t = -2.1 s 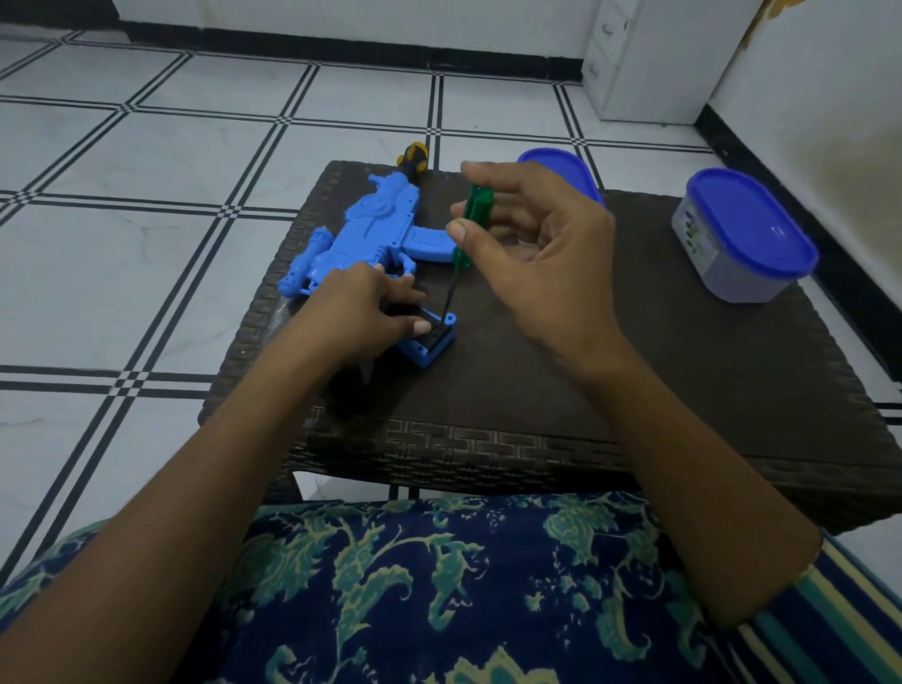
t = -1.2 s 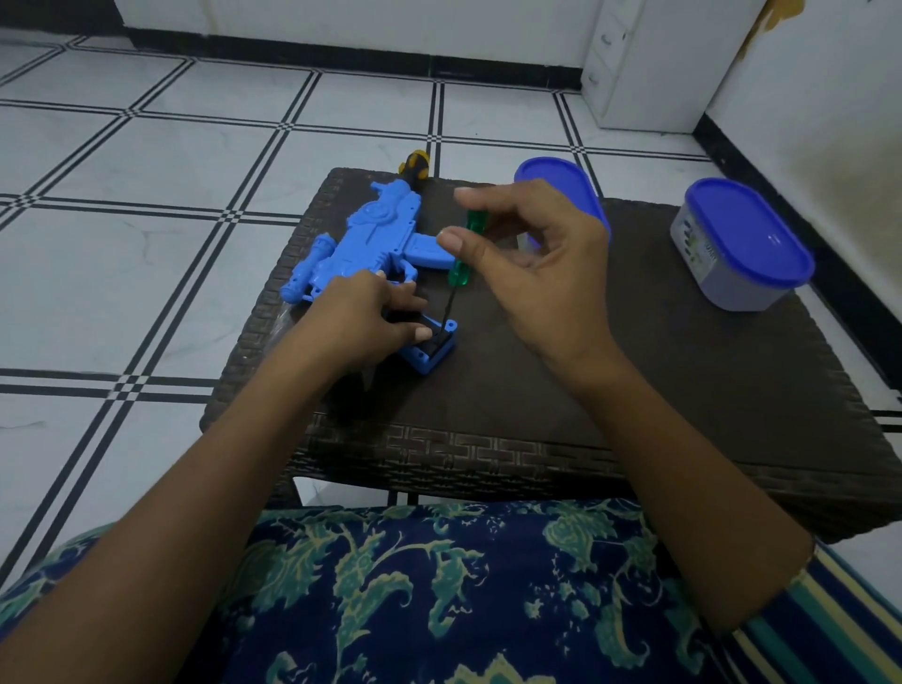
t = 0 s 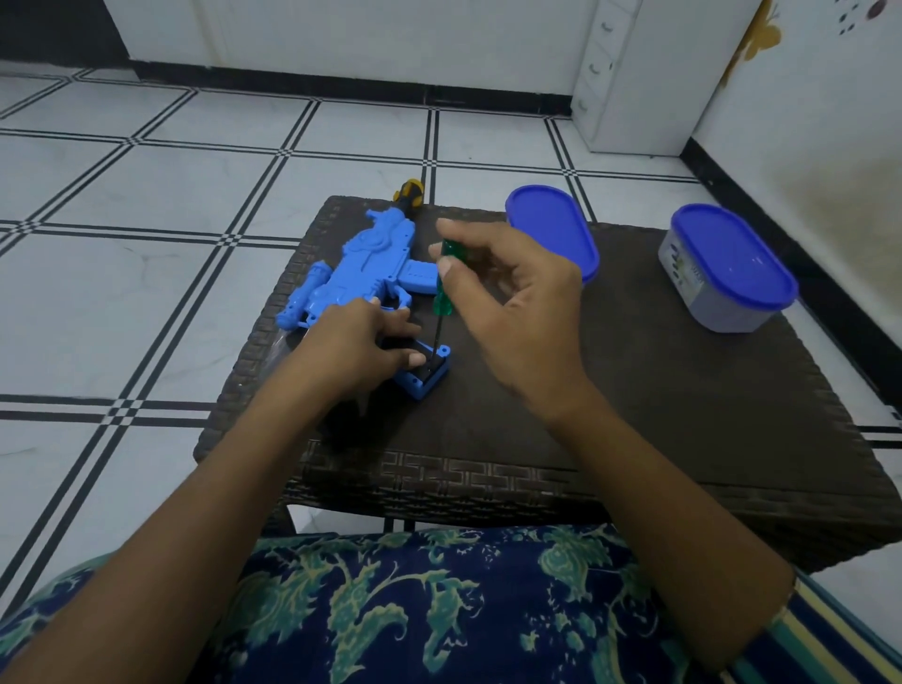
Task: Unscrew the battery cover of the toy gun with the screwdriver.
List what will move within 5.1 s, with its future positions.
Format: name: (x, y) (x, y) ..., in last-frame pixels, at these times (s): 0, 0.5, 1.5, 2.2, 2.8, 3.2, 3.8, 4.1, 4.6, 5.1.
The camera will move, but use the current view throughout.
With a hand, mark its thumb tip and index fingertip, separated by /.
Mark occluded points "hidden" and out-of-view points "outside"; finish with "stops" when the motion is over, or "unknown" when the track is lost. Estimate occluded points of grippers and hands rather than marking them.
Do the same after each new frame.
blue toy gun: (359, 279) (359, 278) (359, 279) (359, 280) (360, 277) (362, 277) (355, 295) (353, 292) (402, 244) (457, 238)
green-handled screwdriver: (444, 293) (461, 285) (465, 288) (464, 291) (494, 274) (478, 336) (498, 374) stops
left hand: (420, 354)/(423, 319) (420, 353)/(423, 318) (418, 352)/(421, 316) (419, 354)/(422, 319) (420, 352)/(421, 316) (413, 345)/(405, 312) (356, 353)/(313, 355) (337, 357)/(313, 340) (341, 309)/(336, 232) (394, 286)/(395, 306)
right hand: (451, 262)/(449, 226) (456, 254)/(453, 223) (465, 255)/(464, 227) (447, 263)/(449, 226) (487, 248)/(494, 211) (464, 343)/(457, 314) (398, 318)/(404, 274) (359, 304)/(378, 259) (387, 122)/(442, 174) (438, 144)/(504, 183)

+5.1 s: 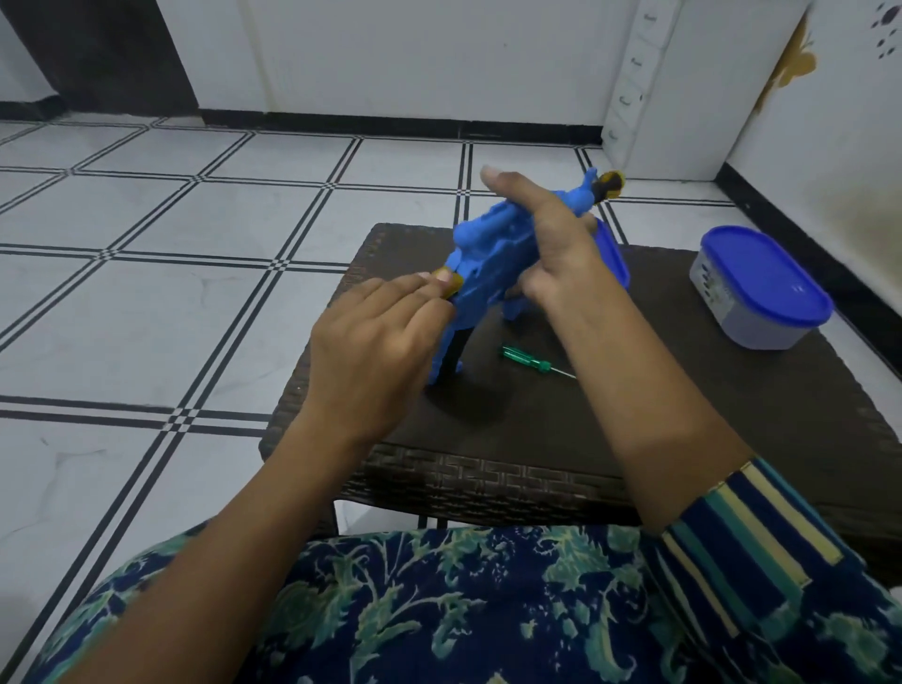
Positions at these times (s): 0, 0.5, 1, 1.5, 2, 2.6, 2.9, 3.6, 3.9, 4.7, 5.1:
blue toy gun: (496, 257) (532, 278) (528, 277) (530, 273) (527, 274) (527, 273) (530, 270) (533, 239) (471, 222) (404, 270) (410, 279)
left hand: (442, 297)/(442, 315) (495, 451)/(493, 300) (449, 378)/(427, 291) (438, 345)/(436, 301) (431, 327)/(417, 262) (416, 313)/(415, 268) (438, 325)/(427, 282) (492, 351)/(496, 258) (430, 330)/(468, 261) (377, 324)/(374, 300) (369, 343)/(367, 315)
right hand: (481, 176)/(537, 209) (541, 266)/(543, 244) (555, 266)/(528, 238) (551, 272)/(524, 233) (550, 270)/(535, 232) (551, 271)/(531, 235) (554, 263)/(542, 228) (534, 193)/(546, 192) (479, 222)/(468, 208) (438, 342)/(441, 288) (430, 349)/(427, 313)

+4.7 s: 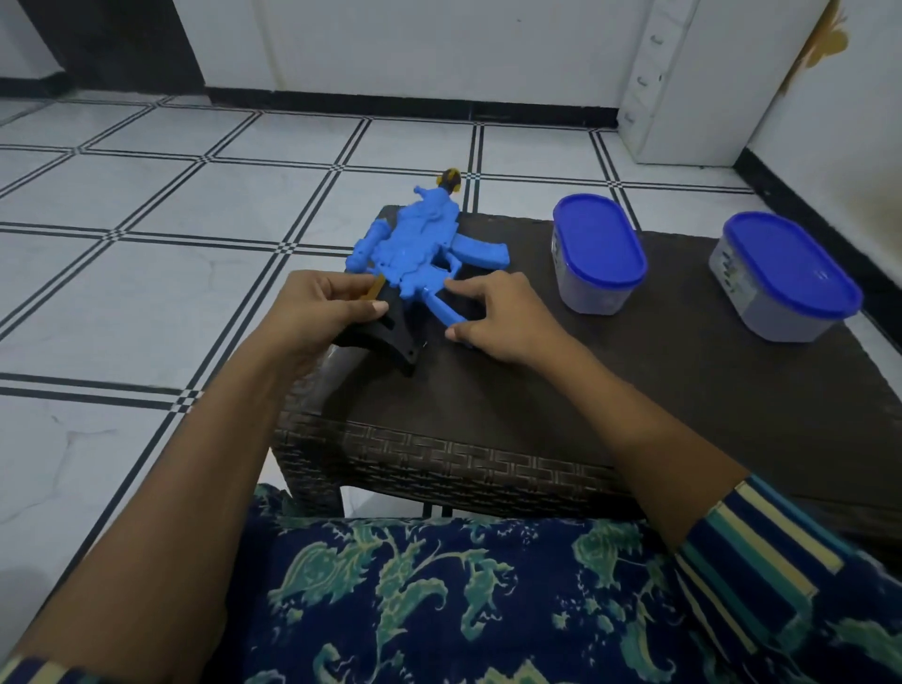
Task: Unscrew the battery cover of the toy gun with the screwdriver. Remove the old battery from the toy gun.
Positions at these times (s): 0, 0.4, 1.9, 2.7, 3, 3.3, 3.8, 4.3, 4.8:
blue toy gun: (413, 254) (420, 263) (426, 264) (420, 271) (420, 269) (421, 268) (422, 264) (432, 238) (424, 264)
black battery cover: (491, 323) (491, 323) (491, 323) (491, 323) (499, 332) (491, 330) (489, 316) (492, 260) (537, 307)
left hand: (385, 310)/(382, 284) (377, 329)/(375, 300) (414, 361)/(429, 283) (494, 346)/(449, 335) (490, 333)/(452, 337) (493, 365)/(465, 338) (493, 330)/(459, 334) (451, 241)/(453, 286) (483, 358)/(495, 316)
right hand: (447, 329)/(451, 273) (439, 336)/(437, 298) (545, 312)/(546, 309) (502, 335)/(484, 319) (496, 348)/(475, 328) (491, 357)/(468, 320) (499, 324)/(474, 310) (471, 318)/(475, 258) (517, 330)/(520, 317)

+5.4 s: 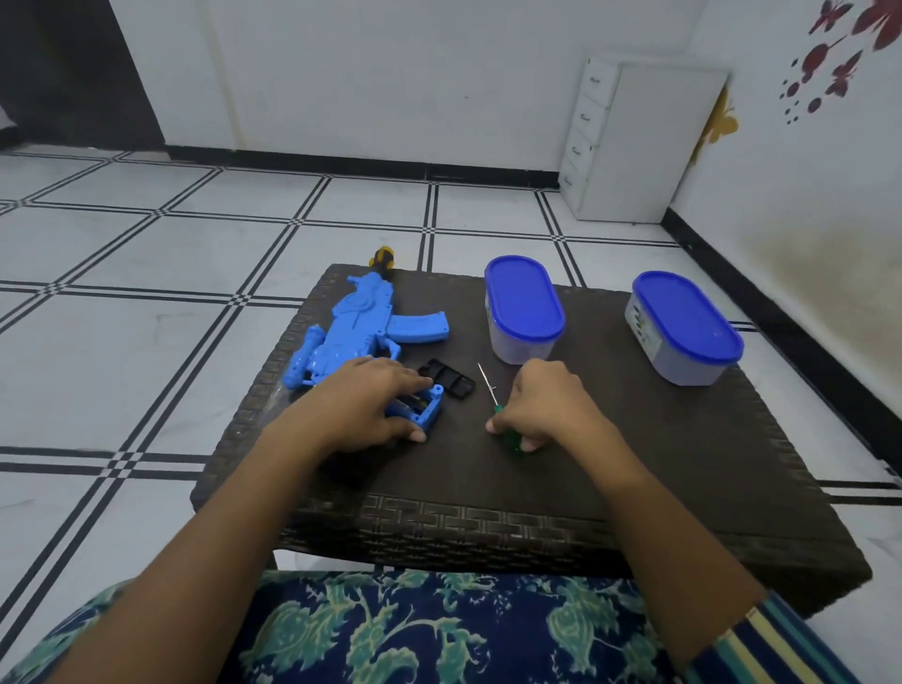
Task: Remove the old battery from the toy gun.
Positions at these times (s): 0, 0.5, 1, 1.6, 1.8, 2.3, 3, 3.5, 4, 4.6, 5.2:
green-handled screwdriver: (506, 427) (490, 325) (445, 327) (434, 325) (455, 322) (468, 317) (513, 294) (528, 303) (468, 329) (422, 344) (442, 337)
white and gold battery: (401, 391) (401, 391) (401, 391) (401, 391) (401, 391) (411, 390) (448, 403) (467, 409) stops
left hand: (426, 432)/(436, 374) (438, 436)/(431, 357) (441, 428)/(429, 354) (443, 426)/(429, 353) (445, 425)/(430, 354) (442, 402)/(430, 356) (460, 388)/(454, 375) (480, 419)/(485, 373) (443, 425)/(427, 353) (444, 418)/(433, 357) (441, 411)/(426, 355)
right hand: (491, 425)/(516, 418) (484, 339)/(478, 334) (440, 340)/(458, 350) (437, 336)/(446, 349) (457, 333)/(460, 350) (469, 325)/(461, 339) (517, 289)/(504, 298) (522, 298)/(511, 307) (455, 338)/(455, 354) (420, 346)/(444, 363) (442, 347)/(440, 362)

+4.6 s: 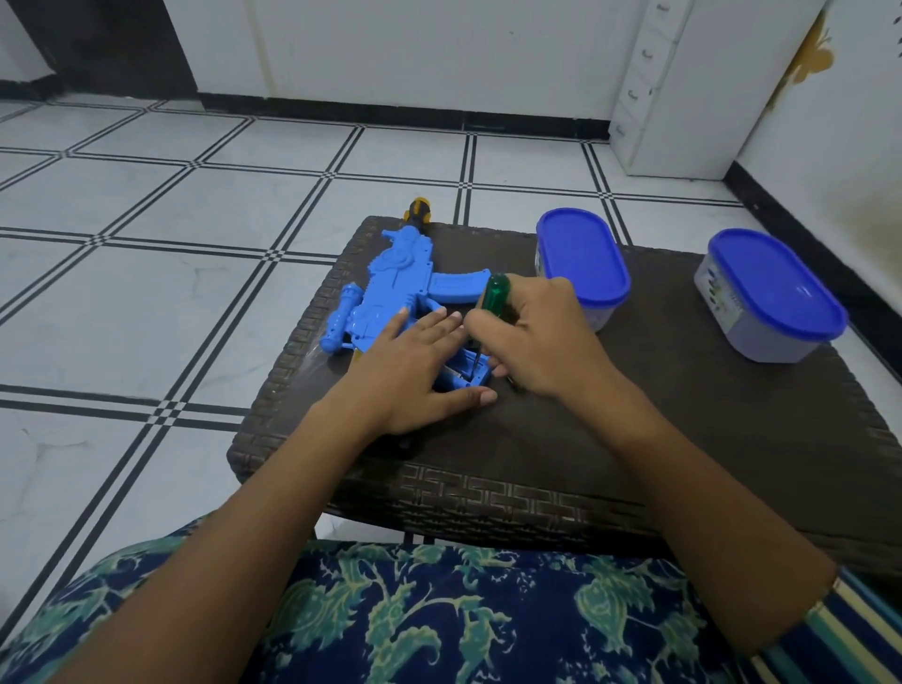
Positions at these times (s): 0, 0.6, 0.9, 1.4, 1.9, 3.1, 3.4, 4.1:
green-handled screwdriver: (492, 303) (513, 296) (518, 291) (510, 301) (514, 303) (534, 303) (548, 296) (555, 293)
left hand: (491, 389)/(478, 320) (488, 380)/(471, 318) (489, 380)/(470, 319) (487, 384)/(471, 316) (487, 381)/(471, 316) (489, 377)/(471, 316) (481, 362)/(472, 320) (461, 332)/(469, 322)
right hand: (470, 308)/(495, 328) (491, 310)/(488, 326) (496, 304)/(493, 318) (479, 315)/(482, 326) (491, 315)/(489, 329) (514, 305)/(504, 313) (532, 293)/(522, 307) (535, 290)/(530, 304)

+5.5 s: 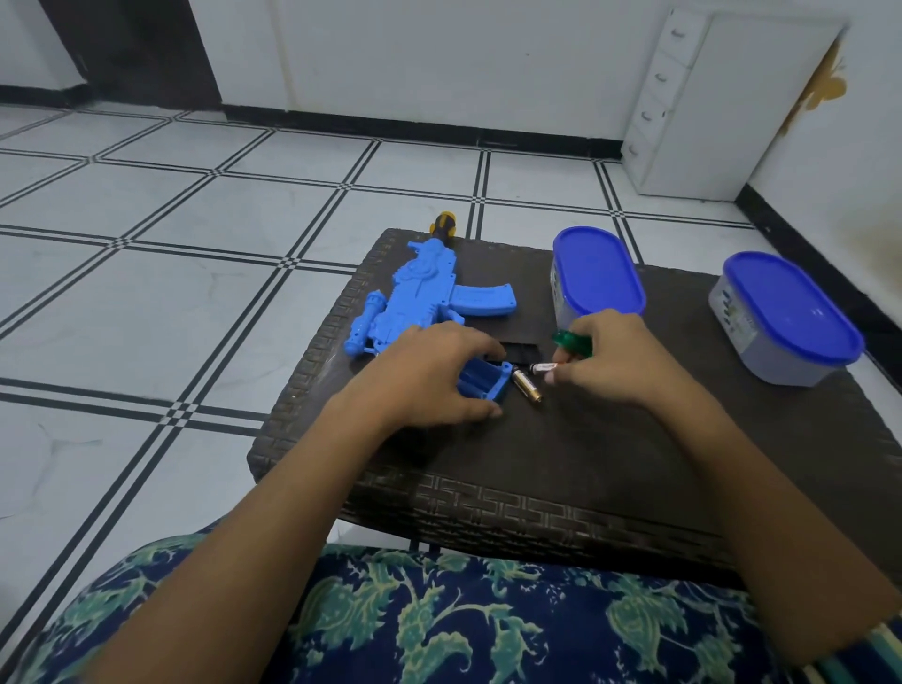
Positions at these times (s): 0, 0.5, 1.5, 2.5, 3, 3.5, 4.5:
blue toy gun: (414, 299) (419, 302) (420, 303) (415, 316) (415, 315) (413, 313) (460, 255)
green-handled screwdriver: (572, 343) (567, 354) (498, 358) (551, 354) (591, 357) (589, 367) (600, 382)
left hand: (502, 404)/(504, 347) (493, 417)/(496, 355) (445, 410)/(449, 333) (419, 378)/(377, 374) (420, 373)/(378, 378) (415, 370)/(373, 371) (408, 348)/(383, 314)
right hand: (547, 375)/(559, 368) (539, 366)/(572, 385) (460, 373)/(484, 366) (554, 354)/(566, 355) (584, 352)/(599, 358) (578, 367)/(592, 364) (428, 373)/(456, 356)

